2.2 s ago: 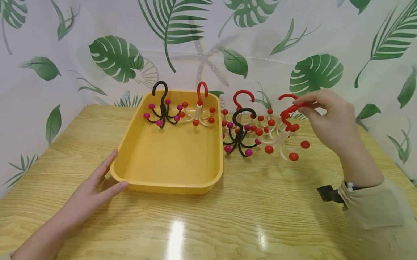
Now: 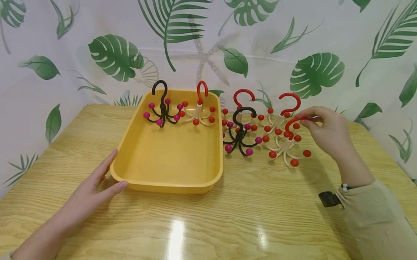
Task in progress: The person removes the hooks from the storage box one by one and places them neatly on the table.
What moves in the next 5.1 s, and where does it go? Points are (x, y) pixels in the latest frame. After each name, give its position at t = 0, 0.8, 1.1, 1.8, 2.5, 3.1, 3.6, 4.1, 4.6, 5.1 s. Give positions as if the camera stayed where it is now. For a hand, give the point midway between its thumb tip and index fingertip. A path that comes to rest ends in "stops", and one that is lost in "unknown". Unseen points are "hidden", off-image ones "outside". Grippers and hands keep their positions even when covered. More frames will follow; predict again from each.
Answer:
cream multi-prong hanger with red hook and red balls: (199, 110) (199, 110) (199, 110) (199, 110) (199, 110) (199, 110) (199, 110) (198, 114) (198, 121) (197, 129)
right hand: (299, 120) (289, 116) (271, 108) (222, 97) (204, 87) (207, 94) (207, 95) (207, 95) (205, 102) (203, 106)

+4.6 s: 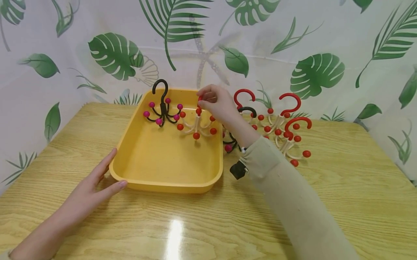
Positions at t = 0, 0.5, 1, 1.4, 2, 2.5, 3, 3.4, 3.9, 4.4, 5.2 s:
cream multi-prong hanger with red hook and red balls: (198, 121) (197, 128) (206, 129) (225, 135) (245, 146) (247, 154) (250, 158) (245, 159) stops
right hand: (205, 102) (204, 106) (213, 104) (234, 109) (255, 122) (257, 132) (259, 135) (256, 136) (253, 139) (253, 139) (259, 137)

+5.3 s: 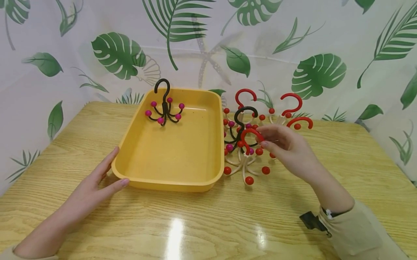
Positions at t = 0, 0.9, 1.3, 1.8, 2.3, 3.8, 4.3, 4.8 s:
right hand: (261, 137) (262, 136) (260, 131) (248, 117) (219, 93) (182, 91) (180, 95) (178, 96)

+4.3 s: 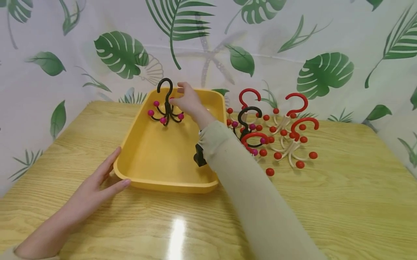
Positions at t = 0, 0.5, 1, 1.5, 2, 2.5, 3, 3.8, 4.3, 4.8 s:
black multi-prong hanger with magenta balls: (167, 108) (167, 108) (166, 113) (164, 117) (162, 122) (163, 125) (163, 128) (169, 128) (205, 138) (256, 142)
right hand: (183, 95) (180, 95) (178, 98) (173, 105) (172, 112) (176, 115) (174, 116) (182, 113) (219, 121) (274, 125)

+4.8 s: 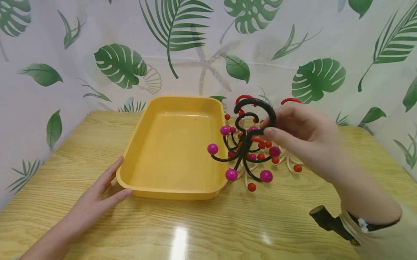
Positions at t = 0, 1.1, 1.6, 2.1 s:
black multi-prong hanger with magenta balls: (246, 147) (302, 164) (297, 167) (294, 173)
right hand: (267, 130) (314, 145) (309, 151) (306, 157)

